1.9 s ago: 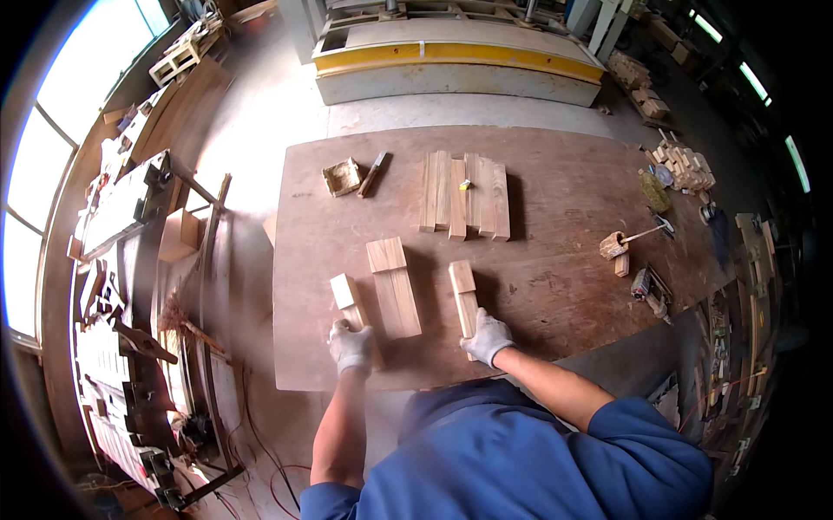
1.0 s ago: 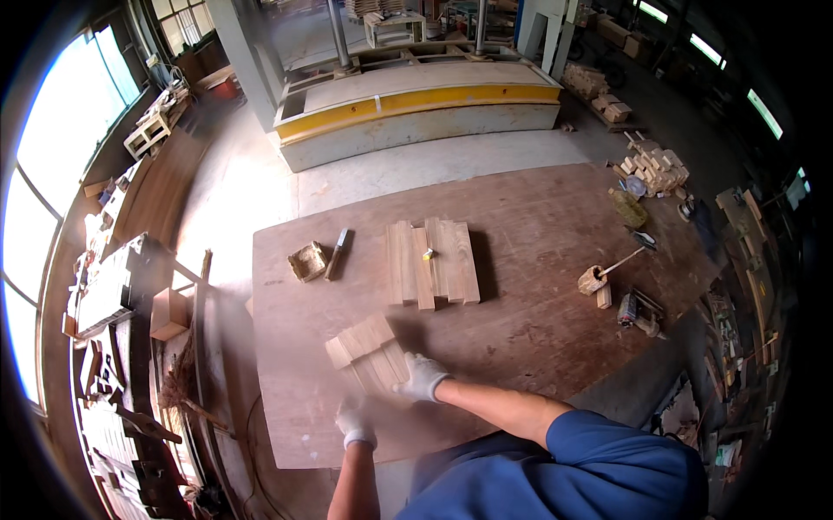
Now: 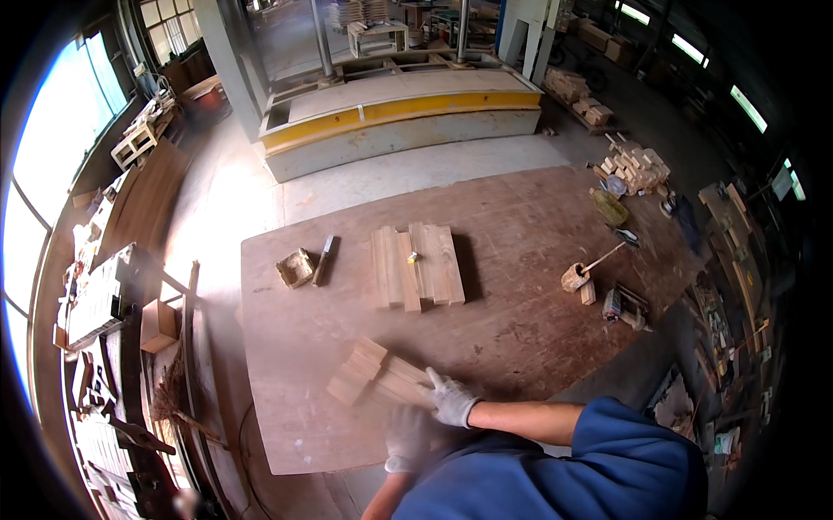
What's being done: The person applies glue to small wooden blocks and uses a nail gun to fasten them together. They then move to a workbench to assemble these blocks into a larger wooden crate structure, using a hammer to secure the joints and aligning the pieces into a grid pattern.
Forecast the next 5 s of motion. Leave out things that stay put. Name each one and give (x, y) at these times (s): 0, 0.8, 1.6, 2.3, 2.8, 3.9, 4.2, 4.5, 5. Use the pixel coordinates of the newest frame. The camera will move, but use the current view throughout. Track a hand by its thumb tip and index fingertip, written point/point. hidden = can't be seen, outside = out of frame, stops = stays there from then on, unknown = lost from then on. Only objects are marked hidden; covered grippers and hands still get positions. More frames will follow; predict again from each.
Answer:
bundle of notched wooden blocks: (368, 394) (330, 400) (334, 491) outside outside outside stops
bundle of notched wooden blocks: (397, 373) (369, 351) (403, 358) (241, 491) (179, 483) (119, 493) (128, 502) (129, 507) (137, 509)
left hand: (426, 428)/(425, 414) (385, 428)/(352, 411) (368, 494)/(334, 500) outside outside outside outside stops
right hand: (432, 411)/(417, 386) (393, 379)/(388, 335) (431, 379)/(433, 340) (275, 506)/(269, 484) (199, 494)/(190, 467) (128, 494)/(120, 476) (133, 498)/(124, 486) (133, 503)/(122, 491) (144, 503)/(126, 489)

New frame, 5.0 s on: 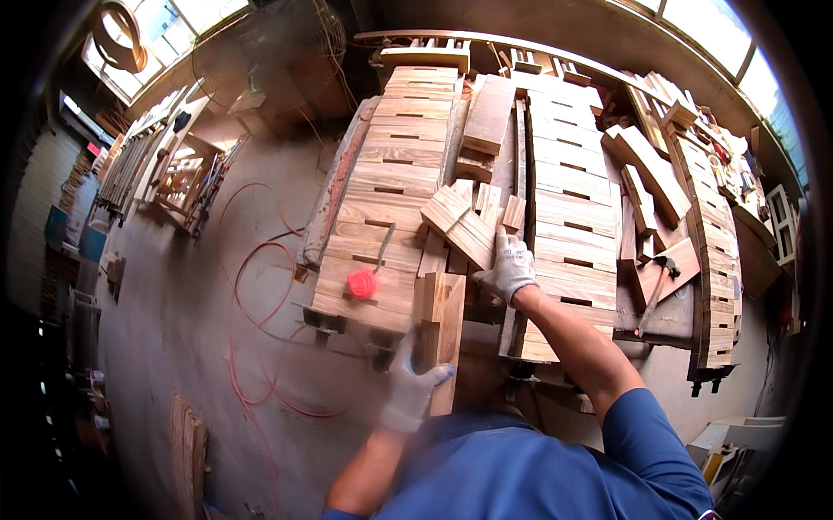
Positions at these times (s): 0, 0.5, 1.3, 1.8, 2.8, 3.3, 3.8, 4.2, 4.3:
bundle of notched wooden blocks: (439, 335) (397, 238) (398, 234) (409, 245) stops
bundle of notched wooden blocks: (462, 227) (470, 234) (476, 238) stops
left hand: (447, 368)/(419, 331) (410, 252)/(385, 237) (423, 272)/(397, 244) (530, 375)/(536, 356) (532, 376)/(538, 346) (539, 375)/(552, 343) (591, 382)/(609, 361) stops
right hand: (477, 277)/(505, 228) (489, 294)/(516, 247) (633, 392)/(635, 394) (624, 396)/(614, 394) (627, 397)/(615, 395) (622, 399)/(607, 397) (617, 394)/(604, 392) stops

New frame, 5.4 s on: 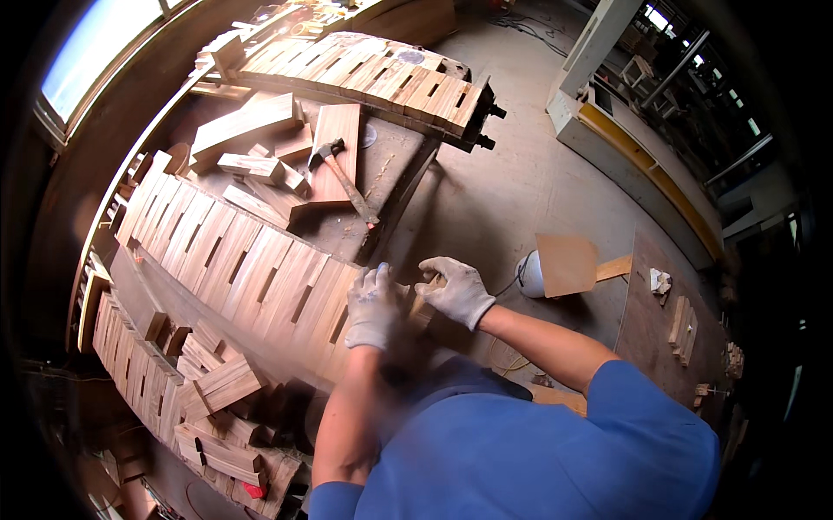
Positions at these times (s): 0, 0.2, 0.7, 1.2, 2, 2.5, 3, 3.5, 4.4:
long wooden wrench handle: (423, 305) (426, 301) (435, 301) (526, 222) (511, 161) (504, 152) (502, 165) (496, 177) (496, 165)
left hand: (397, 291)/(385, 268) (395, 290)/(391, 265) (377, 295)/(372, 271) (367, 310)/(354, 281) (396, 278)/(379, 249) (483, 187)/(466, 174) (493, 201)/(473, 193) (491, 194)/(475, 190) (479, 193)/(466, 188)
right hand: (421, 289)/(425, 267) (418, 290)/(430, 256) (432, 307)/(440, 298) (525, 205)/(530, 197) (523, 140)/(528, 134) (516, 122)/(519, 121) (505, 128)/(507, 132) (502, 152)/(504, 157) (509, 137)/(508, 141)

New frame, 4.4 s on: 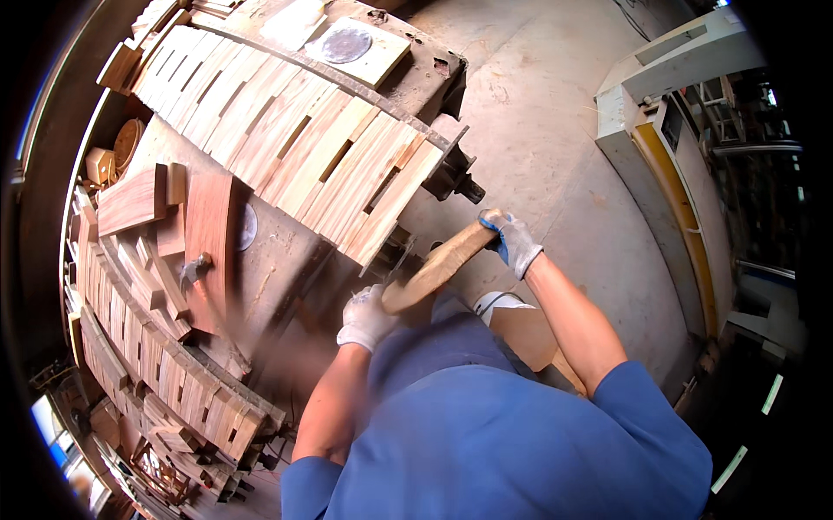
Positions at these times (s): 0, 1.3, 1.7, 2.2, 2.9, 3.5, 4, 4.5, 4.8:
long wooden wrench handle: (440, 264) (536, 234) (492, 222) (485, 219) (477, 203) (479, 204) (479, 202) (479, 203) (487, 208)
left hand: (394, 310)/(384, 292) (469, 309)/(459, 256) (461, 283)/(443, 234) (486, 276)/(458, 235) (481, 260)/(462, 221) (470, 255)/(450, 213) (460, 269)/(436, 227) (461, 265)/(437, 227) (470, 271)/(445, 232)
right hand: (483, 213)/(484, 212) (585, 156)/(571, 154) (510, 171)/(509, 182) (475, 177)/(475, 188) (466, 166)/(467, 174) (464, 167)/(471, 174) (477, 153)/(485, 160) (475, 154)/(482, 164) (483, 160)/(491, 168)

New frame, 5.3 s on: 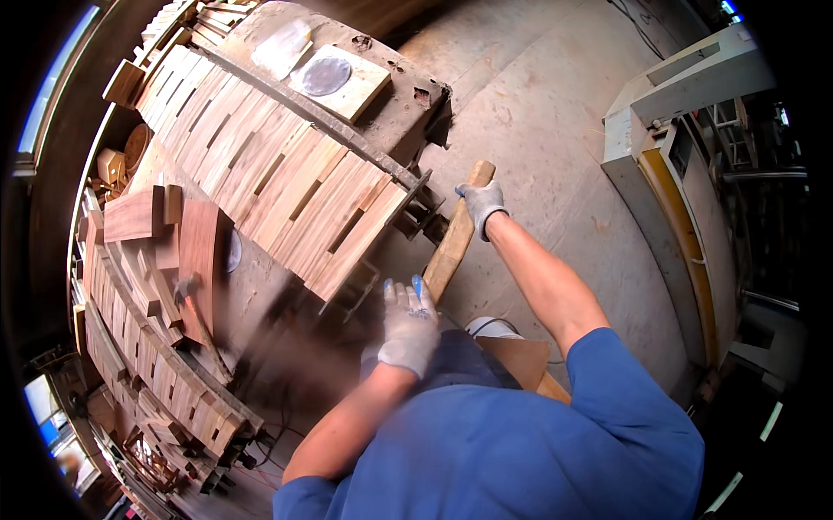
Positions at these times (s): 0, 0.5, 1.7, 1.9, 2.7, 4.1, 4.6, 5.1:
long wooden wrench handle: (453, 242) (439, 265) (183, 261) (181, 255) (184, 272) stops
left hand: (436, 314)/(415, 278) (424, 326)/(425, 301) (208, 306)/(176, 296) (203, 297)/(172, 284) (312, 209)/(284, 185) (321, 211)/(287, 190) stops
right hand: (457, 188)/(476, 188) (432, 249)/(450, 232) (460, 207)/(446, 228) (445, 212)/(431, 230) (432, 222)/(425, 228) (429, 225)/(427, 227) (392, 283)/(386, 303) (376, 310)/(391, 303)

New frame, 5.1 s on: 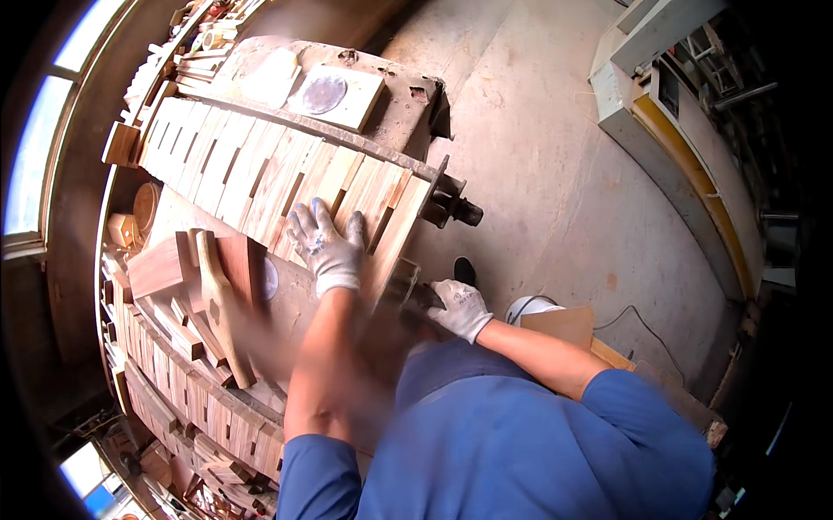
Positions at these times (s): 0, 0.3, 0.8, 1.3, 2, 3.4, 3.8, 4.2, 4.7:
left hand: (356, 217)/(315, 201) (357, 217)/(316, 201) (358, 216)/(316, 200) (358, 217)/(316, 199) (359, 217)/(316, 198) (356, 217)/(321, 197) (365, 299)/(352, 294) (365, 303)/(351, 293) (333, 304)/(327, 297)
right hand: (422, 304)/(435, 294) (424, 296)/(434, 301) (432, 285)/(428, 308) (468, 240)/(456, 265) (472, 223)/(482, 205) (462, 249)/(452, 269) (424, 186)/(429, 176) (408, 194)/(414, 153) (404, 203)/(413, 161)

